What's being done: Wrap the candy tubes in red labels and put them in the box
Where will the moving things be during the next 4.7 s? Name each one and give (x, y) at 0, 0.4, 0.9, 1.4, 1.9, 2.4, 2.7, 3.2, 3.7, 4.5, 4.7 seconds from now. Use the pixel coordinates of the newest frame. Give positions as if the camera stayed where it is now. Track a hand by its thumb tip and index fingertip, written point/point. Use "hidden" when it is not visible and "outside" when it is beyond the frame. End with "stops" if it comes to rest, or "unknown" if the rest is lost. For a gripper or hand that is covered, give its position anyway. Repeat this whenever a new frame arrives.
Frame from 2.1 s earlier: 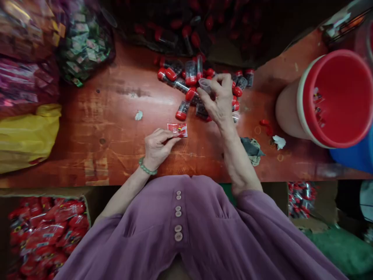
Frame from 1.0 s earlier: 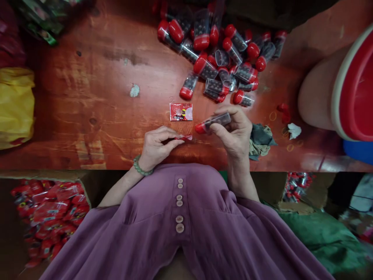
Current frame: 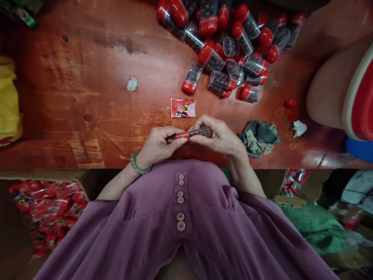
candy tube with red cap: (197, 134) (199, 128) (196, 125) (185, 119) (179, 116) (175, 112) (175, 117) hidden hidden hidden hidden
red label sleeve: (178, 137) (182, 127) (179, 119) (170, 106) (155, 97) (159, 99) (166, 112) hidden hidden hidden hidden
left hand: (187, 140)/(188, 138) (176, 123)/(183, 125) (191, 124)/(188, 128) (181, 115)/(179, 119) (173, 111)/(170, 107) (171, 110)/(172, 115) (179, 119)/(177, 128) unknown
right hand: (188, 140)/(194, 135) (196, 128)/(190, 122) (195, 123)/(192, 118) (185, 118)/(181, 107) (180, 127)/(176, 104) (174, 122)/(171, 100) (171, 133)/(178, 119) (190, 151)/(188, 134) (262, 144)/(268, 133) (263, 126)/(258, 127) (214, 94)/(205, 90)

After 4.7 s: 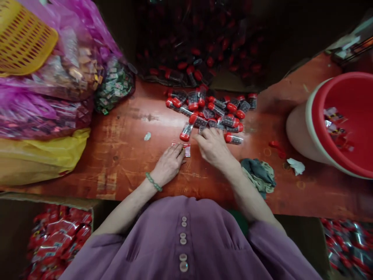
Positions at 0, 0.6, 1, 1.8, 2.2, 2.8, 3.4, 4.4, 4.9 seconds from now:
candy tube with red cap: (186, 131) (187, 131) (205, 148) (202, 175) (198, 170) (186, 162) (179, 157) (176, 154) (173, 155)
red label sleeve: (185, 150) (180, 147) (183, 148) (189, 167) (189, 168) (175, 156) (161, 150) (164, 144) (164, 152)
left hand: (182, 159)/(185, 150) (180, 154)/(184, 150) (184, 153)/(184, 154) (186, 170)/(192, 170) (185, 171)/(192, 170) (176, 163)/(176, 150) (173, 155)/(171, 153) (169, 149)/(173, 152) (172, 153)/(177, 151)
right hand: (199, 141)/(194, 138) (182, 134)/(177, 129) (203, 151)/(200, 138) (198, 166)/(190, 163) (193, 162)/(190, 163) (186, 158)/(182, 154) (178, 161)/(178, 154) (171, 159)/(176, 152) (169, 163)/(179, 154)

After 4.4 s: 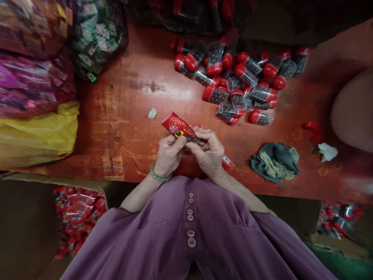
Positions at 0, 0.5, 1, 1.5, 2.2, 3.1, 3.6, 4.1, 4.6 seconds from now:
red label sleeve: (177, 127) (177, 138) hidden hidden hidden hidden hidden hidden hidden
candy tube with red cap: (231, 110) (231, 110) (231, 110) (231, 110) (232, 110) (222, 133) (201, 149) (200, 151) (197, 150)
red label sleeve: (227, 163) (227, 163) (223, 163) (209, 159) (193, 155) (188, 155) (185, 156) (187, 160) (184, 166)
right hand: (184, 144)/(191, 136) (184, 151)/(194, 138) (215, 172)/(221, 161) (215, 163)/(212, 158) (221, 124)/(220, 116) (232, 134)/(238, 115) (211, 151)/(210, 140) (205, 150)/(203, 136) (201, 146)/(201, 138)

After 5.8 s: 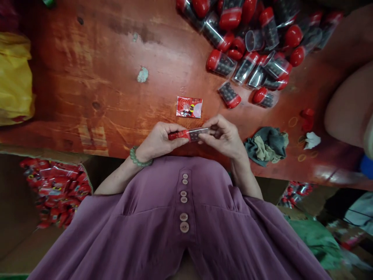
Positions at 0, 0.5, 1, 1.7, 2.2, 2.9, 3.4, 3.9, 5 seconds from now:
candy tube with red cap: (196, 135) (194, 126) (183, 119) (181, 124) (185, 132) (180, 127) (103, 160) hidden hidden
red label sleeve: (179, 135) (170, 122) (157, 105) (157, 109) (169, 116) (173, 124) (98, 160) hidden hidden
left hand: (191, 142)/(191, 139) (173, 130)/(177, 120) (175, 112)/(172, 112) (174, 114)/(172, 114) (179, 129)/(180, 130) (187, 134)/(189, 135) (141, 156)/(144, 149) unknown
right hand: (200, 138)/(205, 133) (197, 128)/(205, 122) (180, 128)/(178, 110) (177, 133)/(173, 112) (183, 141)/(183, 121) (179, 145)/(193, 134) (166, 156)/(175, 142) (195, 115)/(190, 112) (230, 98)/(224, 89)

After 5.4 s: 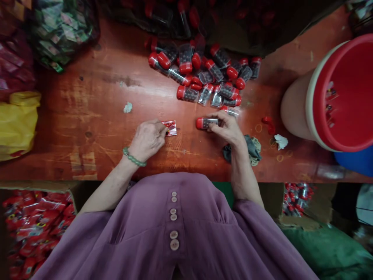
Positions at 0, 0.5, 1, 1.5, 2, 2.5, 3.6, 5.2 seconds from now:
candy tube with red cap: (208, 124) (202, 129) (184, 136) (182, 146) (180, 148) (170, 135) (165, 140) hidden
red label sleeve: (169, 128) (167, 126) (164, 134) (163, 146) (163, 150) (152, 133) (143, 128) hidden
left hand: (166, 128)/(164, 136) (166, 131)/(166, 134) (169, 139)/(167, 139) (171, 147)/(172, 145) (172, 149)/(174, 150) (154, 139)/(158, 138) (163, 133)/(164, 130) (50, 210)/outside
right hand: (209, 125)/(205, 116) (200, 134)/(202, 122) (189, 141)/(182, 133) (185, 147)/(176, 144) (179, 149)/(170, 148) (171, 139)/(167, 131) (163, 146)/(161, 132) (167, 134)/(163, 130)

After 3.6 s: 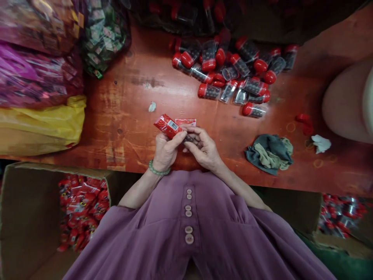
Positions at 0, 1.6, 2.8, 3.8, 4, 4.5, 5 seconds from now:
candy tube with red cap: (209, 92) (209, 92) (208, 105) (205, 142) (202, 147) (202, 152) (198, 148)
red label sleeve: (186, 123) (186, 123) (185, 124) (188, 143) (187, 147) (185, 152) (181, 147)
left hand: (187, 131)/(187, 128) (93, 192)/(62, 179) (184, 128)/(186, 129) (192, 146)/(191, 145) (193, 149)/(192, 148) (193, 152)/(194, 156) (192, 150)/(193, 149)
right hand: (185, 144)/(183, 130) (187, 132)/(183, 128) (202, 111)/(205, 101) (203, 146)/(197, 140) (203, 150)/(194, 144) (198, 156)/(186, 149) (195, 154)/(187, 146)

